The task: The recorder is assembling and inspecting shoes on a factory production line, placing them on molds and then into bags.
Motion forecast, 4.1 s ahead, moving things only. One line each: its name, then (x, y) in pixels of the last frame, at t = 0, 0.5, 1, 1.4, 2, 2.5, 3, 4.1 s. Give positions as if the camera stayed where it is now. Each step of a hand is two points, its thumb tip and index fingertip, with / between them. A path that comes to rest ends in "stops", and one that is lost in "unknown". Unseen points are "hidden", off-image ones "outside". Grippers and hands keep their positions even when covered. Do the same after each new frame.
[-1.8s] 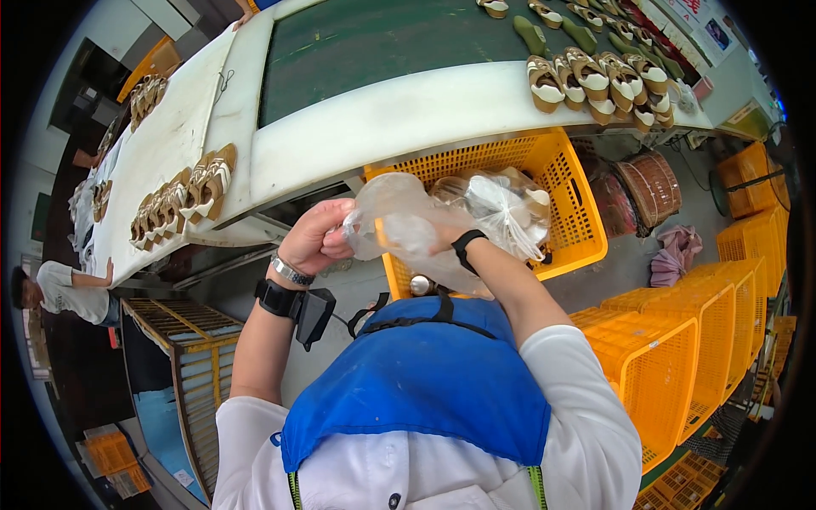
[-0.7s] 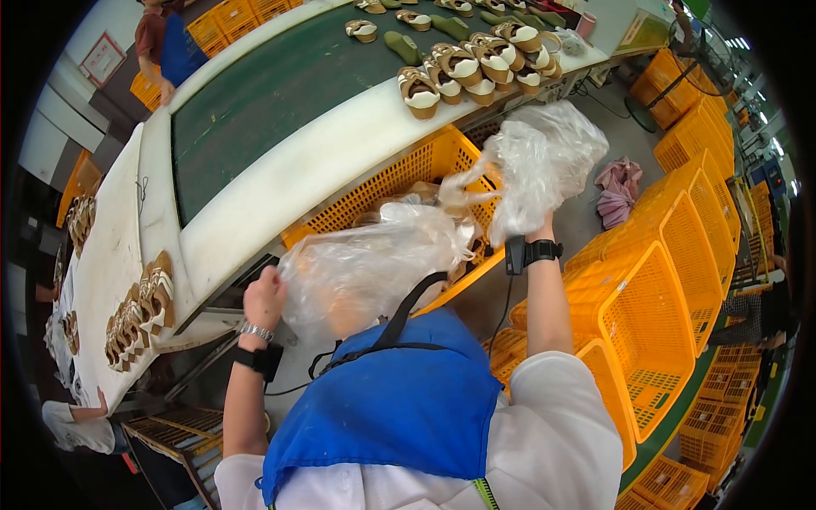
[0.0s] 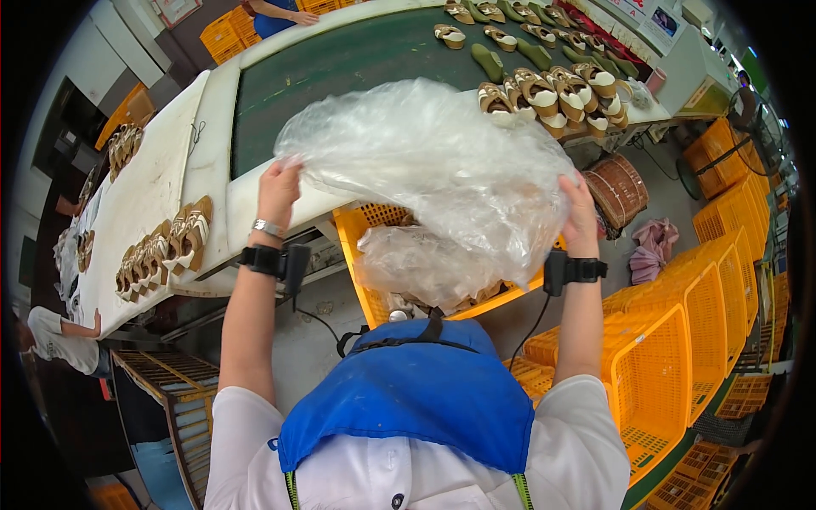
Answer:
large clear plastic bag: (433, 159) (462, 184) (490, 221) (403, 124) (363, 205) (298, 243) (265, 291) (200, 335)
smaller clear plastic bag: (421, 265) (421, 265) (421, 265) (421, 265) (416, 285) (481, 271) (530, 234) hidden
left hand: (299, 160)/(301, 166) (287, 238)/(278, 216) (391, 223)/(388, 219) (179, 117)/(175, 113) (275, 302)/(270, 303) (186, 326)/(181, 323) (168, 369)/(161, 366) (170, 393)/(156, 386)
right hand: (562, 177)/(564, 165) (593, 175)/(584, 160) (596, 177)/(601, 185) (598, 164)/(602, 158) (456, 284)/(460, 254) (549, 237)/(550, 237) (536, 249)/(536, 241) (234, 306)/(231, 308)

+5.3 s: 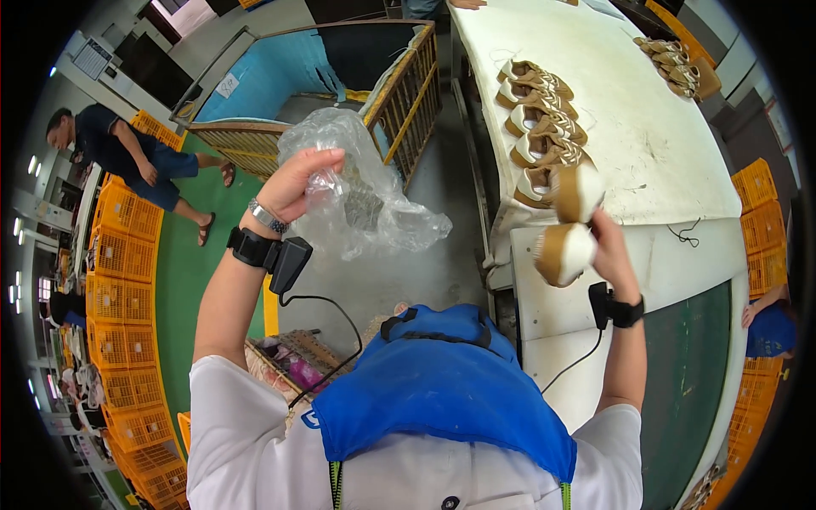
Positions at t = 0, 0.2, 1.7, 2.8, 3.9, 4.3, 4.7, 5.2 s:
large clear plastic bag: (357, 191) (327, 167) (426, 175) (370, 163) (363, 181) (395, 158) (408, 156) (415, 146)
pair of tan and white sneakers: (570, 222) (455, 206) (420, 166) hidden hidden (390, 125) hidden hidden
pair of tan and white sneakers: (551, 168) (551, 168) (556, 174) (418, 217) (399, 170) (384, 244) (427, 174) (412, 150)
left hand: (340, 152)/(337, 169) (293, 90)/(290, 115) (335, 126)/(323, 154) (341, 115)/(360, 99) (332, 110)/(340, 87) (335, 113)/(354, 84) (332, 141)/(336, 123) (348, 150)/(345, 148)
right hand: (573, 238)/(575, 214) (496, 204)/(485, 175) (547, 174)/(540, 165) (428, 221)/(414, 211) (397, 181)/(398, 173) (391, 231)/(387, 229) (464, 147)/(452, 147) (538, 124)/(516, 84)

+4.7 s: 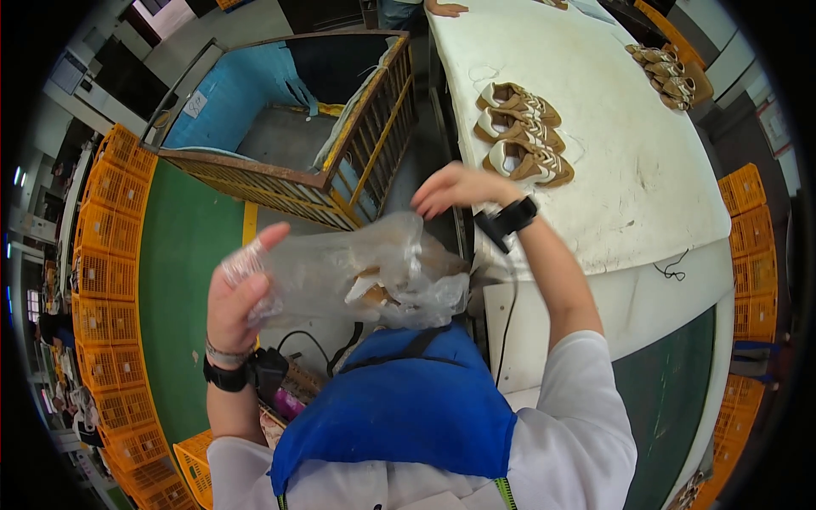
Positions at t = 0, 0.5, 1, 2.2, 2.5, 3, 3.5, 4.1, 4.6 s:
large clear plastic bag: (357, 270) (361, 262) (331, 286) (207, 409) (190, 471) (215, 457) (230, 474) (224, 502) outside
pair of tan and white sneakers: (380, 291) (368, 239) (342, 269) hidden hidden hidden hidden hidden hidden
pair of tan and white sneakers: (518, 119) (516, 107) (480, 146) (195, 456) (196, 440) (199, 417) (138, 474) (204, 493) outside
left hand: (266, 276)/(275, 224) (290, 265)/(292, 243) (255, 288)/(255, 261) (137, 390)/(123, 369) (146, 441)/(129, 417) (152, 504)/(149, 491) (143, 484)/(144, 473) unknown
right hand: (433, 207)/(420, 205) (520, 157)/(497, 109) (494, 148)/(483, 122) (245, 449)/(220, 448) (225, 434)/(212, 435) (231, 390)/(228, 390) (264, 439)/(256, 452) (75, 435)/(77, 441) (111, 489)/(111, 493)

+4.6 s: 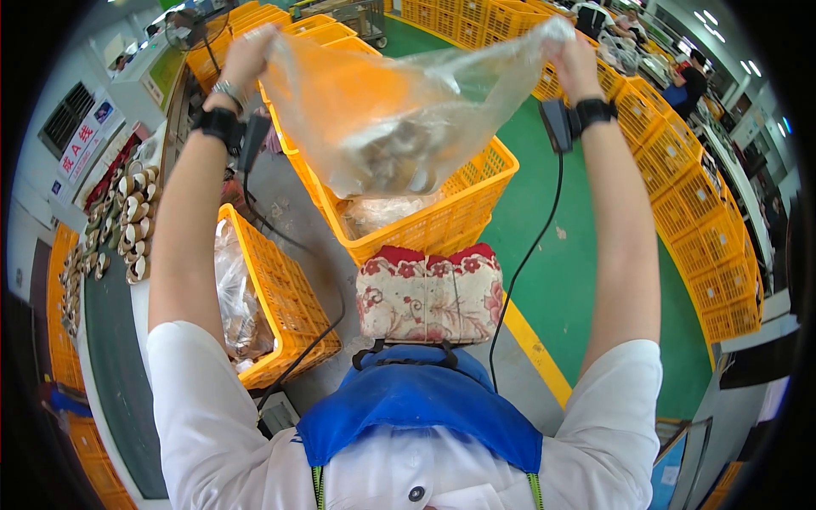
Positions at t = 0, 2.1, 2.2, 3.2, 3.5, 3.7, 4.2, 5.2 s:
large clear plastic bag: (395, 121) hidden hidden hidden (286, 205) stops
left hand: (268, 28)/(280, 29) (232, 399)/(199, 384) (230, 395)/(198, 381) (223, 377)/(223, 378) (215, 382)/(207, 374) (216, 359)/(204, 356) (214, 350)/(209, 348) (221, 355)/(219, 356)
right hand: (555, 37)/(552, 27) (225, 400)/(226, 399) (224, 395)/(224, 395) (216, 372)/(216, 374) (212, 367)/(209, 370) (209, 350)/(206, 350) (208, 347)/(209, 345) (225, 342)/(225, 344)

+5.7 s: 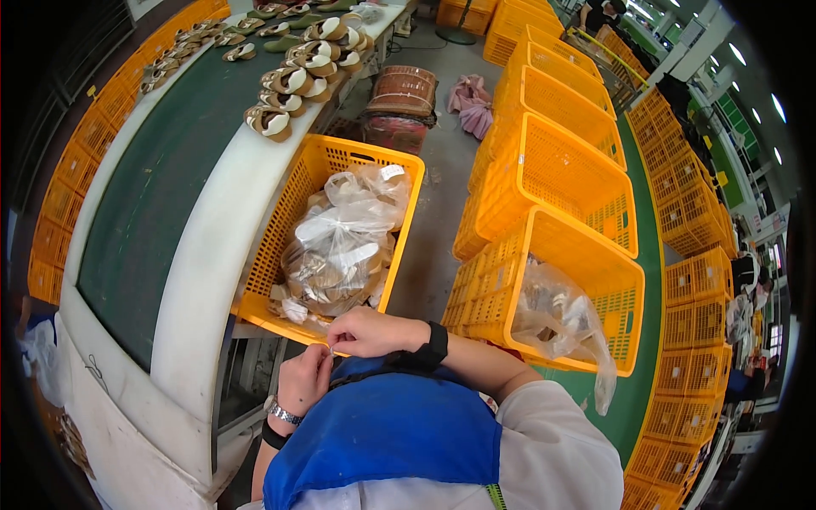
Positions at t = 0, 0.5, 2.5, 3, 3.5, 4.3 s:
left hand: (332, 358)/(326, 355) (343, 362)/(334, 351) (289, 382)/(289, 385) (300, 359)/(298, 364) (334, 325)/(341, 314) (326, 357)/(328, 344)
right hand: (340, 350)/(339, 346) (340, 350)/(347, 349) (660, 179)/(662, 135) unknown

